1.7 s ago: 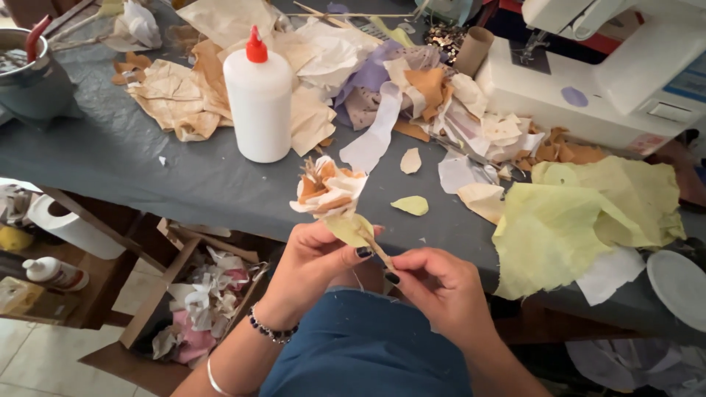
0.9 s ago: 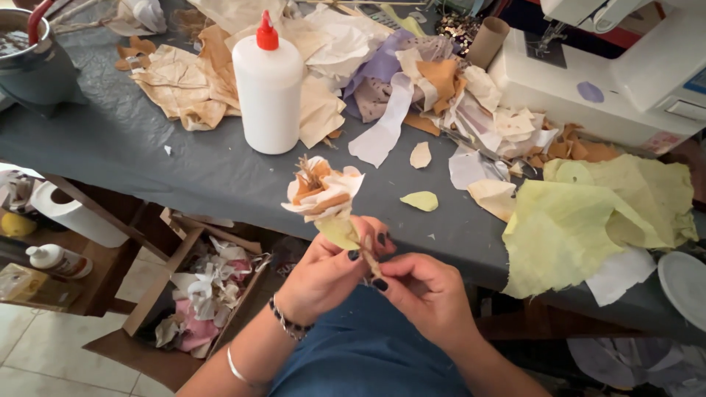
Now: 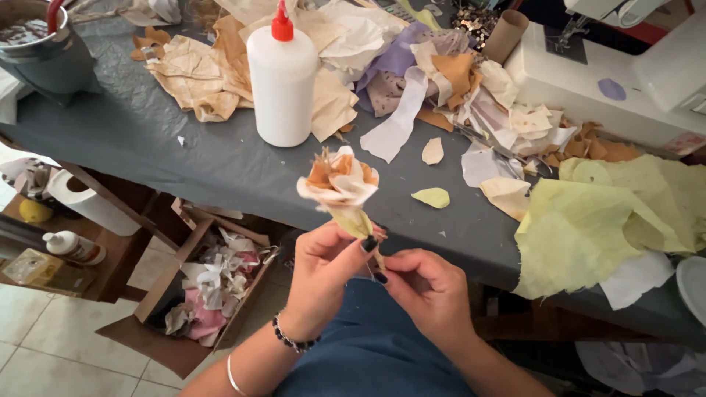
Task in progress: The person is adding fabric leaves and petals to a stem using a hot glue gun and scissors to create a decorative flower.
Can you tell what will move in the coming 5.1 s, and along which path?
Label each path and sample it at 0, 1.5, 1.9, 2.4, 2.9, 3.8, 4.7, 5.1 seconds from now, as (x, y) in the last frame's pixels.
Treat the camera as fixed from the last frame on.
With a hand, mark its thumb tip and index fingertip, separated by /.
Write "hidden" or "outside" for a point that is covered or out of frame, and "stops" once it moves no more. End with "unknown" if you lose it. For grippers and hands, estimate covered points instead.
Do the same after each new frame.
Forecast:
fabric flower on a stem: (342, 194) (339, 206) (359, 210) (396, 226) (400, 229) (420, 230) (399, 235) (368, 213)
left hand: (372, 242)/(379, 239) (356, 243)/(360, 242) (377, 238)/(379, 239) (415, 258)/(419, 251) (406, 253)/(407, 246) (369, 251)/(369, 231) (416, 278)/(418, 270) (391, 259)/(395, 240)
right hand: (385, 274)/(386, 266) (402, 280)/(395, 269) (408, 307)/(419, 262) (433, 259)/(438, 255) (432, 266)/(436, 259) (437, 266)/(440, 257) (422, 283)/(443, 248) (436, 288)/(434, 271)

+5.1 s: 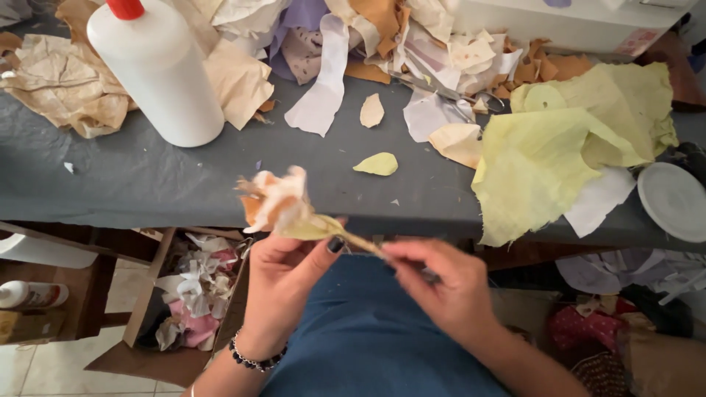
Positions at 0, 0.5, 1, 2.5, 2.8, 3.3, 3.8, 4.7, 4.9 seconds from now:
fabric flower on a stem: (289, 212) (228, 162) (484, 214) stops
small green fabric leaf: (377, 164) (377, 164) (377, 164) (538, 251) (529, 245) (627, 272) (670, 236) (685, 243) (685, 244)
left hand: (338, 248)/(339, 225) (324, 248)/(321, 215) (325, 237)/(311, 192) (521, 249)/(532, 230) (512, 237)/(521, 228) (622, 260)/(636, 257) (669, 230)/(678, 222) (682, 235)/(697, 227) (680, 235)/(695, 230)
right hand: (393, 266)/(386, 249) (335, 188)/(321, 177) (400, 141)/(391, 131) (573, 259)/(570, 239) (688, 230)/(683, 243) outside outside outside outside

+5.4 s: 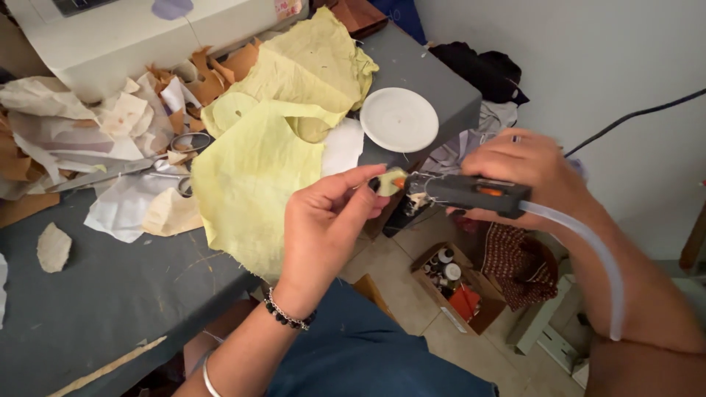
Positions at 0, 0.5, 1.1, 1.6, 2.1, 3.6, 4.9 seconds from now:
fabric flower on a stem: (108, 367) (108, 367) (108, 367) (108, 367) (108, 367) (108, 367) outside
small green fabric leaf: (390, 181) (383, 182) (388, 189) (246, 349) outside outside hidden
black hot glue gun: (468, 192) (466, 184) (466, 197) (435, 60) hidden hidden (342, 112)
left hand: (370, 188)/(382, 171) (364, 189)/(378, 173) (365, 192)/(379, 177) (216, 368)/(223, 345) outside outside outside/(107, 396)
right hand: (461, 219)/(466, 178) (460, 212)/(468, 177) (462, 217)/(467, 184) (444, 92)/(433, 61) unknown

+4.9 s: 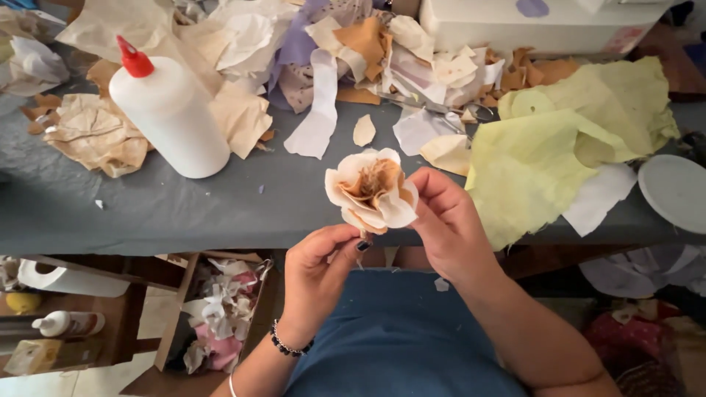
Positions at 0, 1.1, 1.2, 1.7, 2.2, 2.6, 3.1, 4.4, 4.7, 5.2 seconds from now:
fabric flower on a stem: (371, 193) (383, 191) (377, 185) (384, 188) (375, 188) (373, 185) (379, 188) (398, 207) (375, 192) (372, 211)
small green fabric leaf: hidden (383, 223) (382, 216) (382, 216) (382, 218) (381, 218) (390, 219) (394, 232) (388, 221) (383, 244)
left hand: (359, 244)/(361, 235) (371, 243)/(371, 231) (372, 243)/(373, 229) (376, 243)/(373, 232) (376, 248)/(373, 239) (378, 250)/(375, 241) (387, 254)/(387, 245) (378, 251)/(383, 235) (380, 247)/(389, 235) (378, 264)/(390, 256)
right hand: (407, 198)/(402, 204) (376, 232)/(366, 198) (378, 229)/(365, 199) (386, 232)/(364, 222) (384, 231)/(365, 228) (382, 235)/(369, 229) (395, 245)/(369, 226) (399, 246)/(392, 230) (394, 247)/(388, 231) (417, 248)/(407, 230)

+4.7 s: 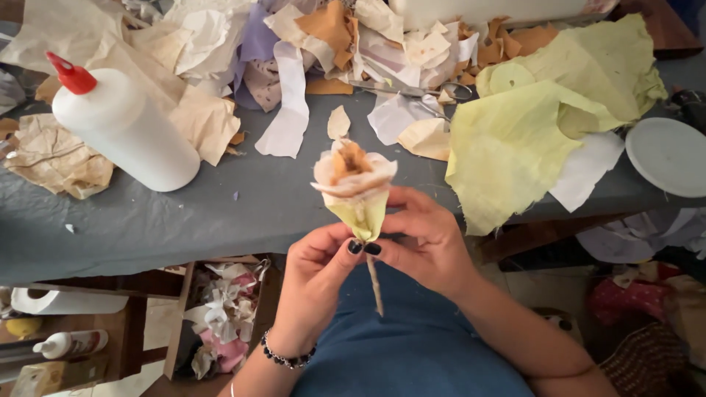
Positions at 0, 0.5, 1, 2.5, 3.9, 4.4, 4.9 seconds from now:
fabric flower on a stem: (355, 185) (356, 205) (354, 219) (372, 243) (273, 222) (302, 211) (321, 215)
small green fabric leaf: (364, 217) (361, 241) (359, 252) (366, 277) (305, 255) (324, 239) (338, 242)
left hand: (358, 245)/(368, 230) (357, 263)/(370, 253) (363, 271)/(375, 272) (359, 288)/(365, 295) (313, 278)/(327, 268) (340, 289)/(356, 245) (337, 264)/(343, 272)
right hand: (372, 244)/(365, 228) (394, 244)/(383, 226) (383, 231)/(383, 228) (388, 269)/(389, 255) (361, 294)/(353, 295) (358, 290)/(360, 286) (356, 285)/(360, 277)

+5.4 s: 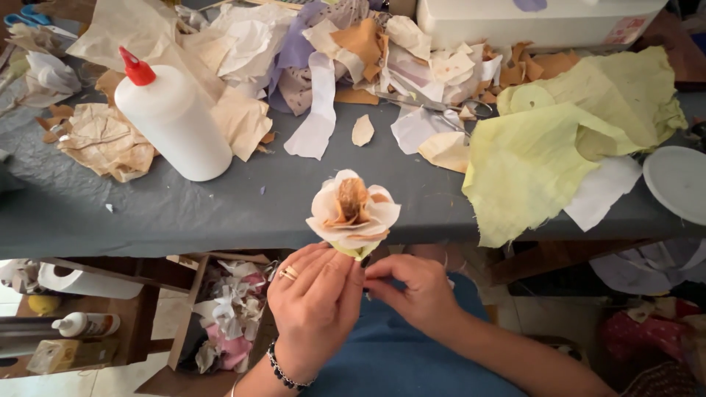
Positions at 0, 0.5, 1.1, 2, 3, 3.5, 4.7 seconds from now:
fabric flower on a stem: (353, 216) (356, 187) (572, 136) outside outside stops
small green fabric leaf: (355, 250) (361, 220) (501, 208) outside outside stops
left hand: (355, 258)/(353, 260) (368, 260)/(362, 250) (600, 256)/(601, 258) outside outside stops
right hand: (365, 283)/(366, 274) (371, 278)/(374, 276) outside outside outside outside outside

